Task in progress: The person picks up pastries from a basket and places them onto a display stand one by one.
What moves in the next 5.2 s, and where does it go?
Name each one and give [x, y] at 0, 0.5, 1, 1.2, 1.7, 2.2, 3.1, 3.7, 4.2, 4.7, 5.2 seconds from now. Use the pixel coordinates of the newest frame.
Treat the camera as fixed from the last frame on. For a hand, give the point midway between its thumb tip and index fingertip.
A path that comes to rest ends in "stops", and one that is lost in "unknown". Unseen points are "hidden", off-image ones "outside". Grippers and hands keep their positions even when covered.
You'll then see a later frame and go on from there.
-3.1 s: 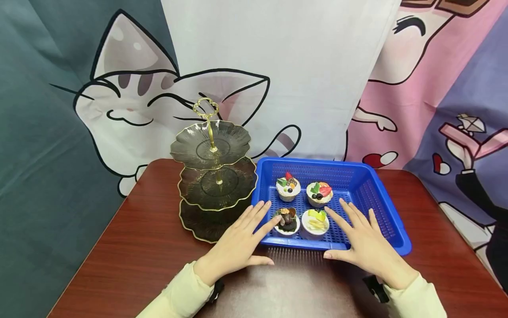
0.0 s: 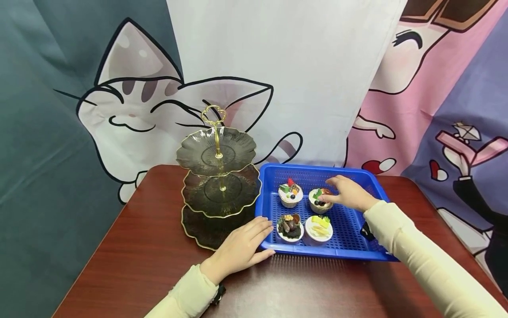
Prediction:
cupcake with strawberry slices, dark berries and mint: [320, 201] [320, 200] [320, 200] [320, 200] [320, 200] [321, 195] [315, 188] [309, 184] [297, 183] [281, 182] [264, 177]
right hand: [323, 192] [321, 199] [321, 202] [321, 202] [321, 202] [323, 196] [316, 190] [310, 185] [298, 183] [281, 182] [263, 176]

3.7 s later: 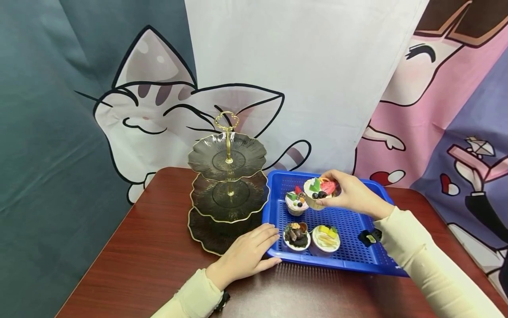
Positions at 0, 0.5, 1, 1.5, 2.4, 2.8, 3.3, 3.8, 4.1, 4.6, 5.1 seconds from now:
cupcake with strawberry slices, dark berries and mint: [318, 192] [307, 190] [291, 189] [274, 183] [245, 191] [229, 196] [222, 195] stops
right hand: [319, 193] [307, 190] [290, 188] [272, 182] [242, 190] [229, 198] [220, 194] [218, 193] [220, 196] [223, 198] [224, 198]

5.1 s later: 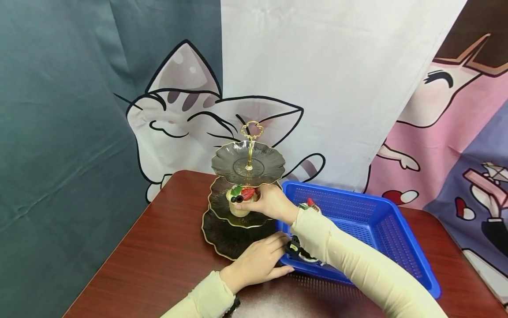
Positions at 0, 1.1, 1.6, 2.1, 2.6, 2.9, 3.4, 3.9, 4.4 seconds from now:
right hand: [243, 202] [275, 192] [293, 191] [307, 192] [315, 195] [317, 197] [316, 205] [313, 209] [312, 213]

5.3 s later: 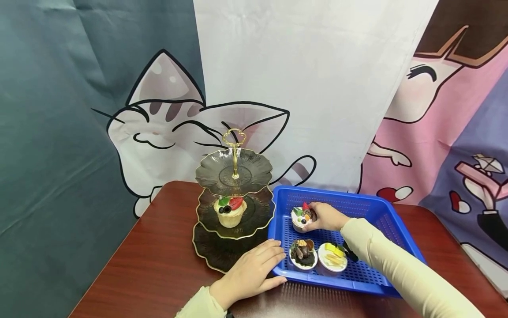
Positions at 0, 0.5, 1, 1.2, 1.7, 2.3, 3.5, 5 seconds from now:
cupcake with pale pink cream and mixed fruit: [302, 218] [303, 218] [306, 212] [306, 211] [306, 209] [305, 205] [294, 196] [262, 201]
right hand: [305, 223] [306, 221] [308, 215] [308, 214] [308, 211] [308, 209] [297, 196] [264, 199]

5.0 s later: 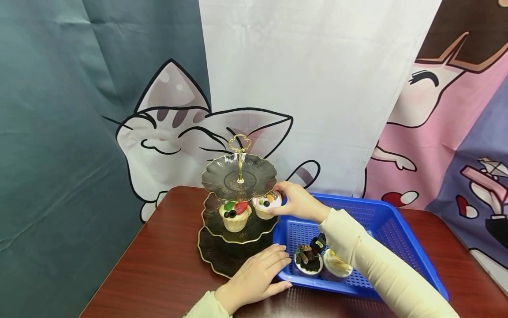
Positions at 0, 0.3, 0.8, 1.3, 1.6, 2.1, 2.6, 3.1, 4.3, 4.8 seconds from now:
right hand: [269, 203] [268, 207] [265, 209] [265, 209] [265, 209] [261, 206] [261, 207] [261, 206] [270, 200] [281, 201]

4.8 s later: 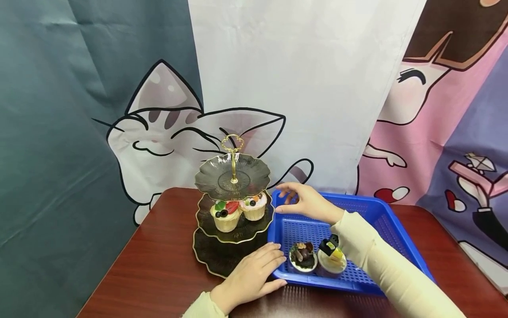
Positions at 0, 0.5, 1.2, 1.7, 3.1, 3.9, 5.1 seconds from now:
right hand: [275, 200] [288, 203] [300, 212] [311, 224] [335, 253] [331, 257] [334, 258]

